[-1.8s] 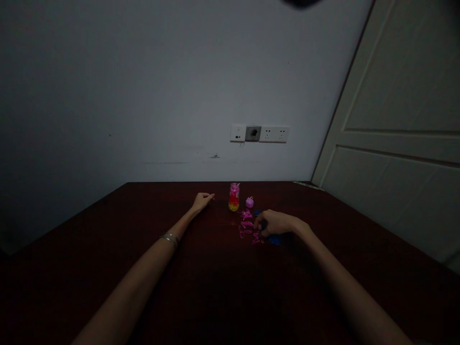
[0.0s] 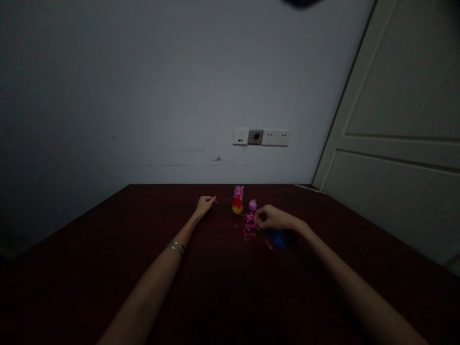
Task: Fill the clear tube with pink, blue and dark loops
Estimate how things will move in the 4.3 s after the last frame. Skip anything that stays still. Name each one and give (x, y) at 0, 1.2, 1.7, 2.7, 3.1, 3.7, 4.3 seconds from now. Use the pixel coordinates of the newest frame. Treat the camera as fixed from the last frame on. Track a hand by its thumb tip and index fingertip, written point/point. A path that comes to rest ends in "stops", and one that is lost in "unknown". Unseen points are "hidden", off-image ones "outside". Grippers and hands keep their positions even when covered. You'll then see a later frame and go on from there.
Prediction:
small bunch of pink loops: (255, 223) (239, 189) hidden hidden hidden hidden hidden
pink loop: (270, 245) (270, 245) (270, 245) (270, 245) (268, 245) (236, 183) (238, 186)
left hand: (217, 197)/(216, 204) (216, 196)/(216, 203) (213, 194)/(214, 201) (267, 249)/(268, 247) (265, 243)/(265, 243) (236, 183)/(237, 182) (236, 185)/(238, 185)
right hand: (262, 226)/(259, 226) (246, 186)/(244, 188) (264, 208)/(260, 209) (262, 214)/(258, 204) (263, 214)/(258, 203) (260, 213)/(256, 208) (259, 213)/(255, 210)

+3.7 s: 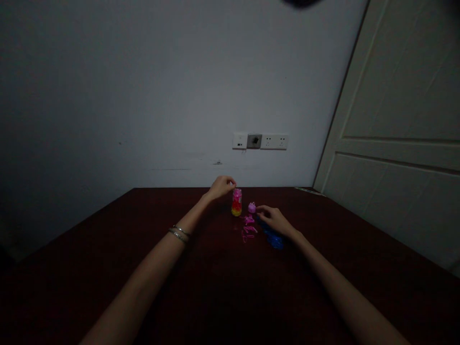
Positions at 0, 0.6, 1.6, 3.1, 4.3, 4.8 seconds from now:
small bunch of pink loops: (250, 230) (250, 230) (250, 230) (248, 220) (239, 187) (237, 188)
left hand: (235, 185)/(236, 185) (235, 188)/(237, 188) (222, 187)/(222, 197) (213, 196)/(214, 204) stops
right hand: (259, 215)/(255, 210) (258, 215)/(254, 212) (251, 233)/(252, 230) (252, 223)/(249, 224) (240, 185)/(238, 186) (232, 181)/(235, 188)

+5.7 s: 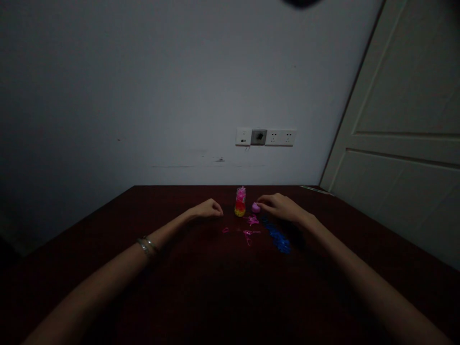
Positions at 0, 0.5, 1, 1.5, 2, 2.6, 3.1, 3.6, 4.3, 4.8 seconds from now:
pink loop: (226, 230) (226, 230) (228, 188) (242, 187) hidden hidden hidden hidden hidden hidden
small bunch of pink loops: (249, 239) (249, 239) (249, 239) (249, 239) (249, 239) (249, 239) (249, 239) (249, 237) (249, 232) (249, 194)
left hand: (222, 216)/(222, 217) (224, 232)/(226, 231) (226, 189)/(227, 190) (239, 188)/(240, 189) (225, 190)/(224, 193) (213, 195)/(213, 200) (211, 195)/(213, 200) (211, 196)/(213, 201) (211, 196)/(213, 201) (220, 194)/(221, 195)
right hand: (260, 206)/(257, 205) (262, 217)/(256, 216) (264, 219)/(258, 218) (264, 220)/(259, 220) (260, 225)/(257, 223) (259, 231)/(253, 230) (251, 238)/(244, 230) (250, 245)/(242, 233) (251, 234)/(245, 237) (251, 195)/(248, 195)

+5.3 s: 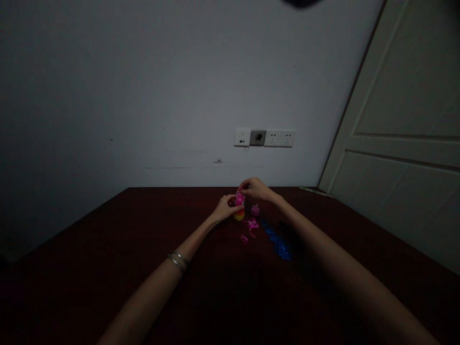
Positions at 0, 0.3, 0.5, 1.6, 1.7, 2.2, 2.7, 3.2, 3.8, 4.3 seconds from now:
small bunch of pink loops: (244, 239) (244, 239) (244, 239) (244, 239) (244, 239) (244, 240) (243, 188) (240, 191) hidden hidden
left hand: (242, 208)/(238, 198) (243, 208)/(240, 204) (243, 208)/(240, 204) (240, 221)/(236, 220) (240, 237)/(240, 231) (241, 241)/(241, 241) (243, 191)/(242, 189) (240, 193)/(240, 192) (225, 198)/(226, 199) (223, 204)/(225, 207)
right hand: (242, 192)/(238, 193) (238, 191)/(241, 196) (235, 187)/(242, 198) (263, 196)/(265, 208) (263, 204)/(266, 215) (260, 221)/(264, 229) (260, 220)/(264, 229) (259, 223)/(263, 232) (262, 225)/(258, 220) (255, 227)/(253, 219)

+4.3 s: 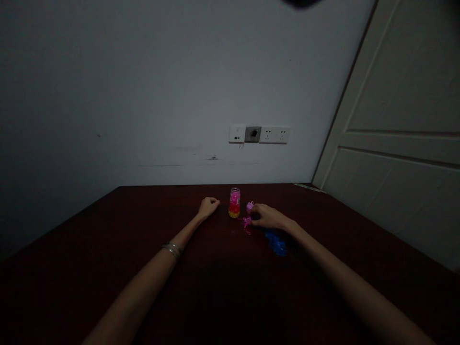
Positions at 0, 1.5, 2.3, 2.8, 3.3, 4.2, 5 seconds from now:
small bunch of pink loops: (247, 221) (249, 217) (245, 188) (236, 187) (236, 192) hidden hidden
left hand: (219, 202)/(220, 205) (220, 204)/(221, 208) (220, 203)/(221, 209) (220, 204)/(221, 208) (219, 201)/(221, 206) (248, 237)/(251, 231) (246, 225)/(244, 224)
right hand: (250, 223)/(248, 216) (251, 220)/(249, 222) (244, 190)/(244, 191) (239, 188)/(237, 189) (243, 188)/(243, 191) (265, 217)/(262, 219) (266, 220)/(262, 222)

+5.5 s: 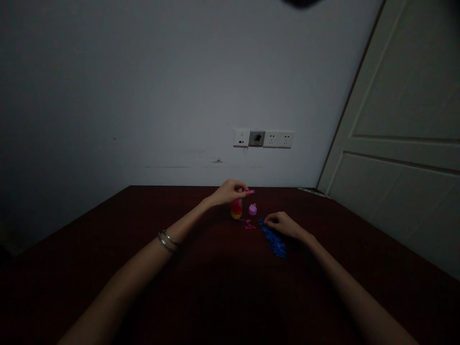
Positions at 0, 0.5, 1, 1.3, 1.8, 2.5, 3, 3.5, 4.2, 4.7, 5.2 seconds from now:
small bunch of pink loops: (249, 193) (238, 188) (238, 190) (238, 193) hidden hidden hidden hidden hidden hidden hidden
small bunch of pink loops: (249, 226) (249, 226) (249, 226) (249, 226) (249, 226) (247, 225) (247, 224) (246, 189) (239, 188) (239, 192) (239, 192)
left hand: (249, 193)/(248, 194) (240, 189)/(239, 189) (237, 189)/(238, 189) (227, 193)/(227, 197) (224, 198)/(223, 205) (222, 199)/(223, 206) (222, 199)/(223, 206) (222, 200)/(223, 206) (222, 200)/(223, 206) (222, 200)/(223, 206) (218, 199)/(220, 203)
right hand: (268, 224)/(265, 226) (266, 225)/(265, 228) (267, 225)/(264, 228) (265, 222)/(261, 225) (251, 227)/(246, 219) (252, 227)/(248, 226) (253, 226)/(249, 227) (251, 191)/(248, 192) (241, 189)/(238, 191) (246, 188)/(245, 189) (250, 220)/(245, 219)

